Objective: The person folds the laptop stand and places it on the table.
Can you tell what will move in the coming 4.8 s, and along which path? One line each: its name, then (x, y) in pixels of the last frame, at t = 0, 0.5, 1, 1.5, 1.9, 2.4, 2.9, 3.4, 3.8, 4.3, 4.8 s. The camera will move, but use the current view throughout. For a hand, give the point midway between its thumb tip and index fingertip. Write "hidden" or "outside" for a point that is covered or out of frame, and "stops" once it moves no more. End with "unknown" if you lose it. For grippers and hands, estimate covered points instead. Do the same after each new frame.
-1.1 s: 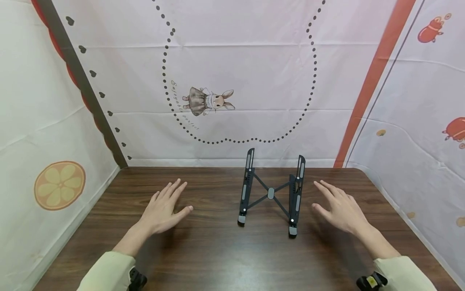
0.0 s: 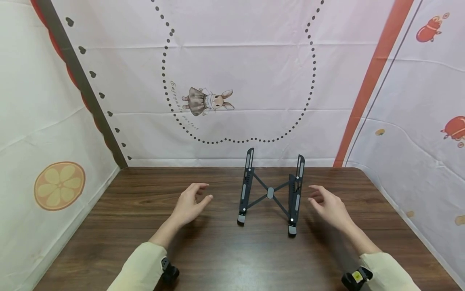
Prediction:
black folding laptop stand: (270, 192) (270, 192) (270, 192) (270, 192) (270, 193) (270, 192) (270, 192) (269, 193) (265, 192) (258, 193) (250, 193)
left hand: (207, 192) (217, 191) (226, 191) (236, 191) (241, 192) (241, 192) (241, 193) (238, 195) (235, 197) (228, 198) (220, 199)

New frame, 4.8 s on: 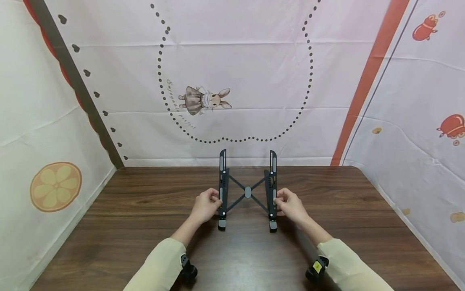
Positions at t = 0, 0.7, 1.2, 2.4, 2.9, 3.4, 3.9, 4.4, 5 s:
black folding laptop stand: (248, 192) (238, 192) (232, 193) (233, 192) (233, 192) (234, 190) (234, 189) stops
left hand: (217, 199) (207, 201) (202, 201) (203, 201) (204, 201) (206, 201) (208, 200) (212, 201) (215, 200)
right hand: (273, 199) (263, 198) (258, 198) (257, 199) (257, 199) (255, 199) (253, 199) (252, 199) (248, 199)

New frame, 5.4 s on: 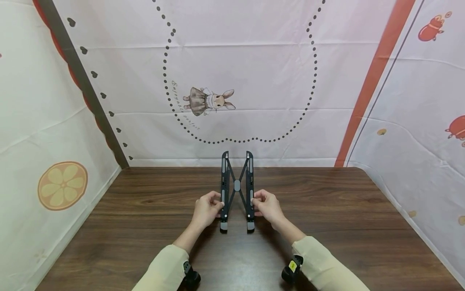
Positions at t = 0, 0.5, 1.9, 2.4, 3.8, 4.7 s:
left hand: (220, 201) (221, 201) (230, 202) (234, 202) (235, 202) (238, 214)

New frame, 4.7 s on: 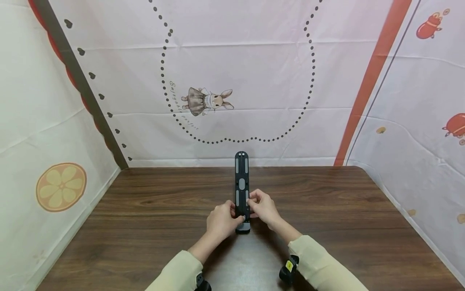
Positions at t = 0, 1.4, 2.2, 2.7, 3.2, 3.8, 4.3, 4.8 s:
left hand: (237, 214) (240, 219) (235, 220) (231, 220) (227, 216) (223, 215) (220, 213) (219, 211)
right hand: (245, 200) (245, 201) (244, 202) (244, 203) (250, 196) (262, 178) (263, 172) (263, 169)

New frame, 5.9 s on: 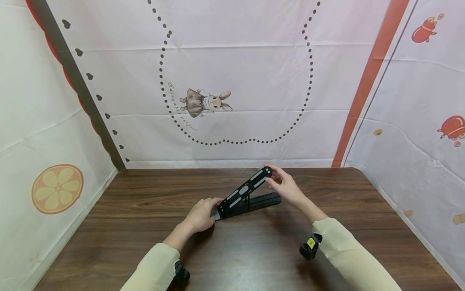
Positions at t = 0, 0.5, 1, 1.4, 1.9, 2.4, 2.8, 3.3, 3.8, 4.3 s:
left hand: (215, 209) (213, 212) (212, 214) (211, 211) (209, 206) (207, 203) (205, 201) (204, 199) (205, 199) (213, 199)
right hand: (262, 172) (262, 172) (262, 173) (261, 173) (260, 175) (259, 178) (257, 180) stops

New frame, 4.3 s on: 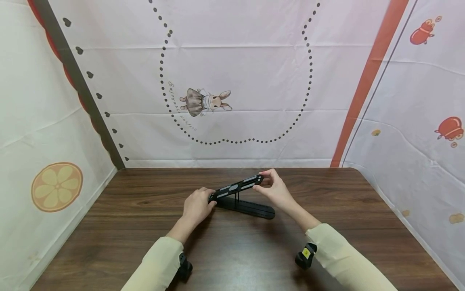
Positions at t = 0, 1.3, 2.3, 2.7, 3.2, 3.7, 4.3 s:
left hand: (212, 198) (215, 197) (216, 195) (216, 192) (217, 190) (216, 188) (219, 186)
right hand: (254, 180) (257, 196) (264, 213) (265, 214) (264, 217) (261, 222) (256, 228)

